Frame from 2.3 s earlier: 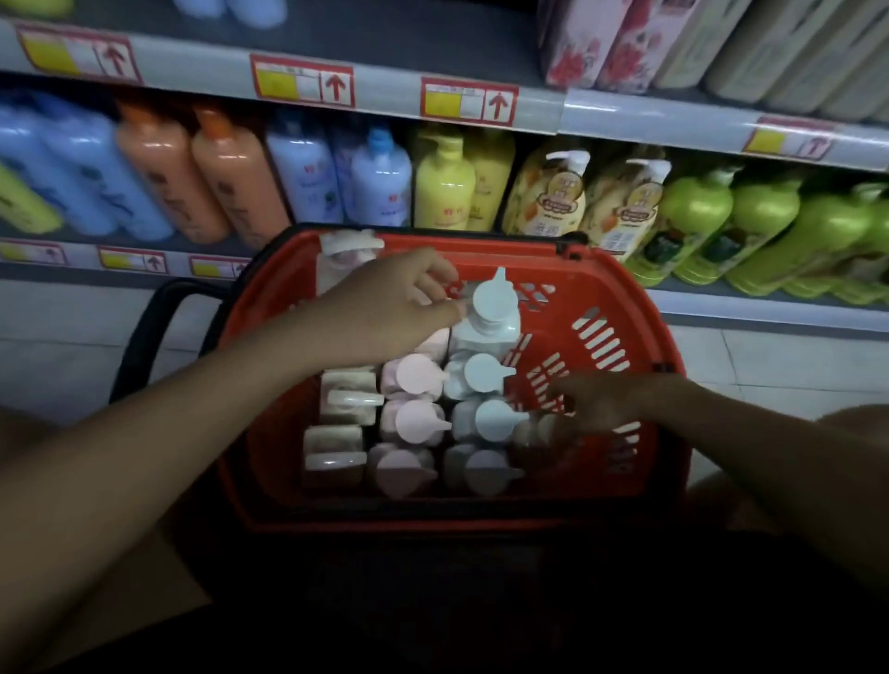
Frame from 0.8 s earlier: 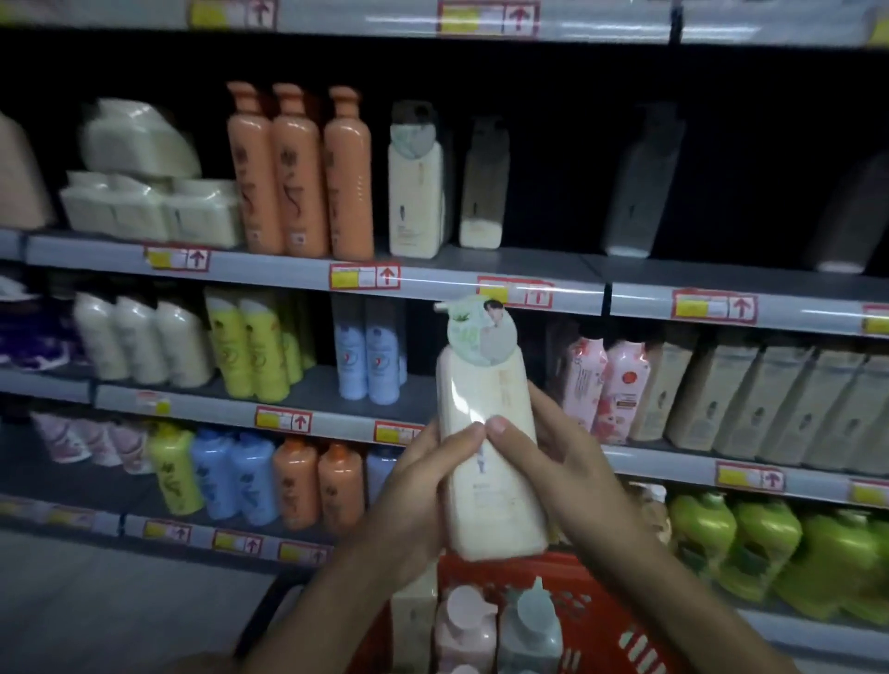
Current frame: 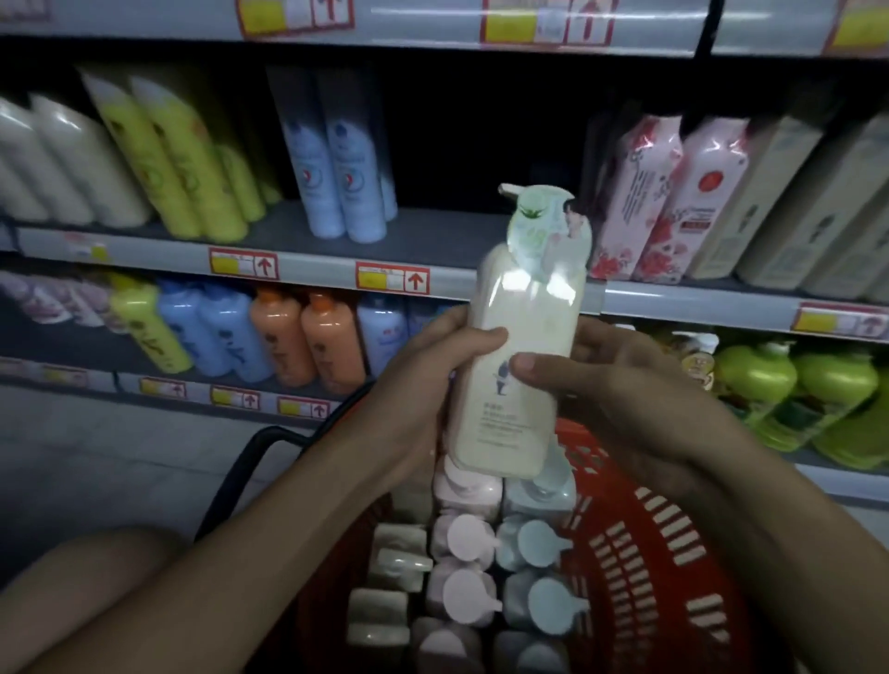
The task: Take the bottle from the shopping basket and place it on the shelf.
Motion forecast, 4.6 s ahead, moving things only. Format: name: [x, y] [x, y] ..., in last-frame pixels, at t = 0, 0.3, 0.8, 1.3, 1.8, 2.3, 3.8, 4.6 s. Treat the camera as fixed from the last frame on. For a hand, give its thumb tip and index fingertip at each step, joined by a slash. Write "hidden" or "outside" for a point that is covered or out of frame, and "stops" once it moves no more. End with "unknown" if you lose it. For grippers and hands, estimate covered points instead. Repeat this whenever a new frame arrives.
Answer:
cream pump bottle with round tag: [517, 347] [493, 144] outside outside outside outside stops
left hand: [502, 338]/[512, 316] [384, 165]/[400, 159] outside outside outside outside outside [434, 291]/[447, 260]
right hand: [520, 372]/[515, 329] [466, 182]/[515, 121] outside outside outside outside outside [523, 310]/[521, 307]

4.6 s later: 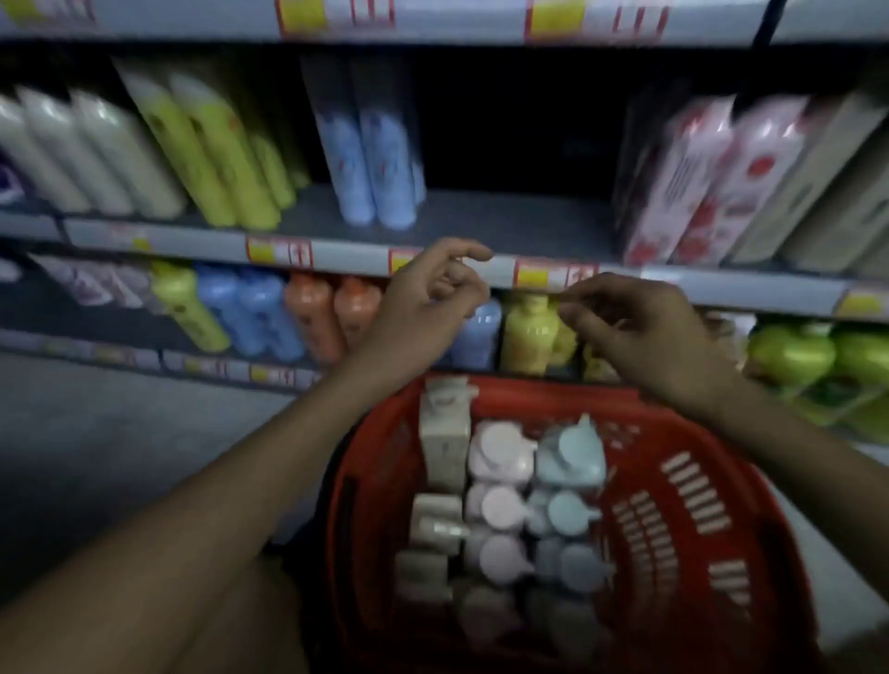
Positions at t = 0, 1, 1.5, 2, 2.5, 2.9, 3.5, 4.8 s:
pale green pump bottle with round tag: [571, 459] [565, 474] [597, 416] [581, 402] [591, 396] [733, 254] outside outside
left hand: [478, 294]/[491, 263] [522, 490]/[536, 464] [622, 479]/[579, 359] [576, 443]/[619, 388] [576, 387]/[587, 340] [606, 218]/[618, 208] [769, 48]/[784, 55] outside
right hand: [564, 310]/[561, 307] [558, 436]/[583, 395] [600, 318]/[630, 305] [622, 371]/[588, 390] [581, 422]/[608, 374] [707, 276]/[712, 236] [870, 103]/[881, 59] outside

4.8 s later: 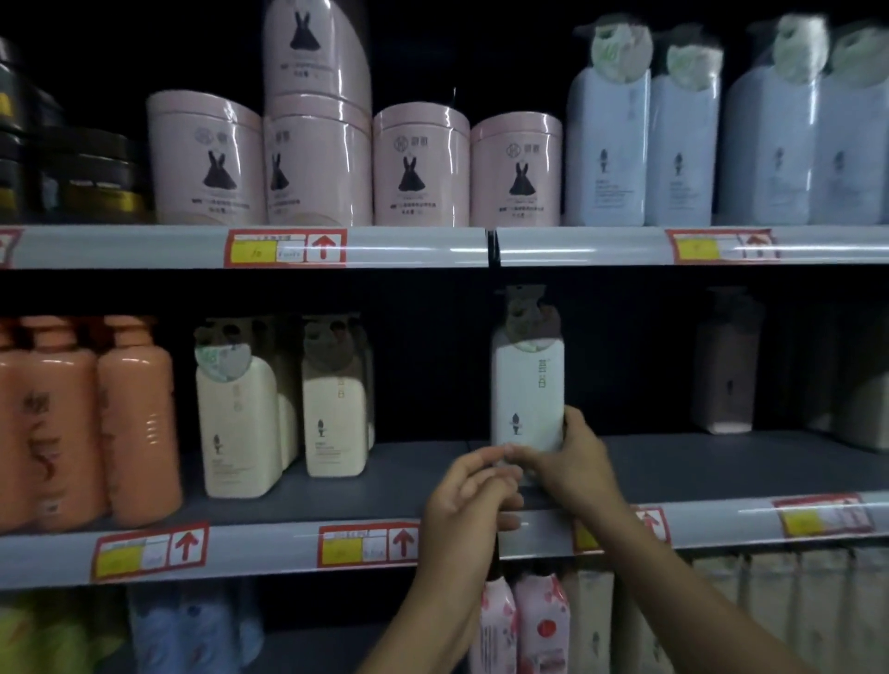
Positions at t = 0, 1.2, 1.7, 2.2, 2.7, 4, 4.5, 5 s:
pale green pump bottle with round tag: outside outside outside outside outside outside outside [541, 571]
left hand: [510, 480]/[517, 459] [493, 445]/[491, 421] outside outside outside outside outside [459, 614]/[458, 574]
right hand: [503, 453]/[540, 416] [534, 401]/[553, 380] outside outside outside outside outside [539, 609]/[573, 510]

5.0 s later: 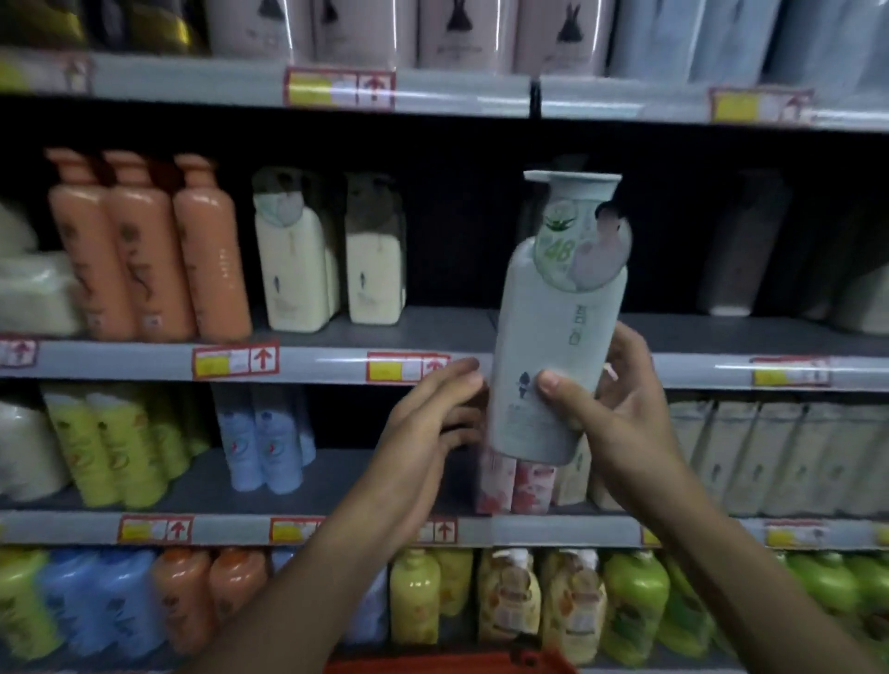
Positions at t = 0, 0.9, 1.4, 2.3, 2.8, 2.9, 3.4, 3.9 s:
pale green pump bottle with round tag: [554, 336] [582, 262] [582, 258] hidden hidden hidden hidden hidden
pale green pump bottle with round tag: outside outside outside outside outside outside outside [494, 632]
left hand: [487, 381]/[485, 367] [528, 406]/[535, 406] [528, 364]/[536, 362] [395, 655]/[399, 629] outside outside outside/[475, 661] [485, 643]/[485, 552]
right hand: [546, 379]/[580, 323] [585, 277]/[586, 251] [587, 279]/[589, 262] outside outside outside [505, 658]/outside [505, 605]/[505, 572]

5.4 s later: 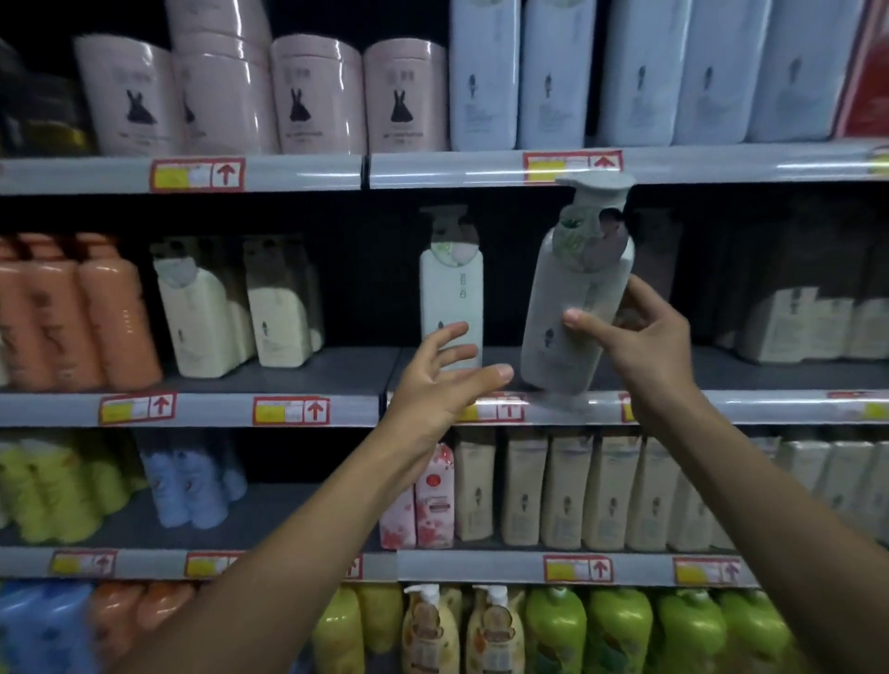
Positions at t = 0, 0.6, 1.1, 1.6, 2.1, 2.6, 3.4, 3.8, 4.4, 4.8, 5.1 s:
pale green pump bottle with round tag: [575, 296] [535, 293] [528, 295] [530, 293] [528, 291] [527, 291] [526, 288] stops
left hand: [511, 371]/[475, 323] [584, 353]/[555, 306] [571, 352]/[537, 311] [526, 366]/[519, 324] [541, 359]/[518, 328] [552, 349]/[517, 323] [543, 359]/[511, 331] [554, 355]/[520, 328] [470, 466]/[457, 419] outside outside
right hand: [566, 316]/[588, 286] [533, 297]/[544, 289] [526, 291]/[546, 300] [530, 379]/[516, 364] [524, 374]/[521, 366] [521, 375]/[511, 342] [508, 371]/[515, 344] [514, 368]/[523, 334] [470, 486]/[453, 465] outside outside

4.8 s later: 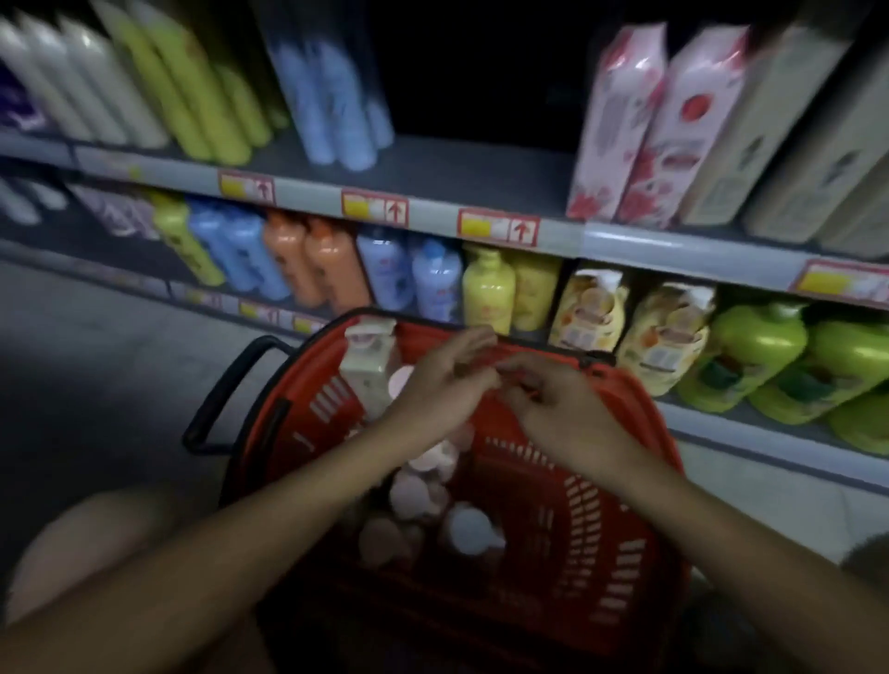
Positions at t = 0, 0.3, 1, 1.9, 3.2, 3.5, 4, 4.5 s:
pale green pump bottle with round tag: [469, 535] [469, 535] [507, 443] [525, 307] hidden hidden outside outside
left hand: [495, 389]/[488, 342] [499, 371]/[509, 344] [534, 411]/[536, 379] [504, 269]/[510, 264] outside outside outside outside
right hand: [506, 389]/[480, 371] [435, 550]/[440, 520] [526, 363]/[560, 383] [500, 365]/[549, 298] unknown

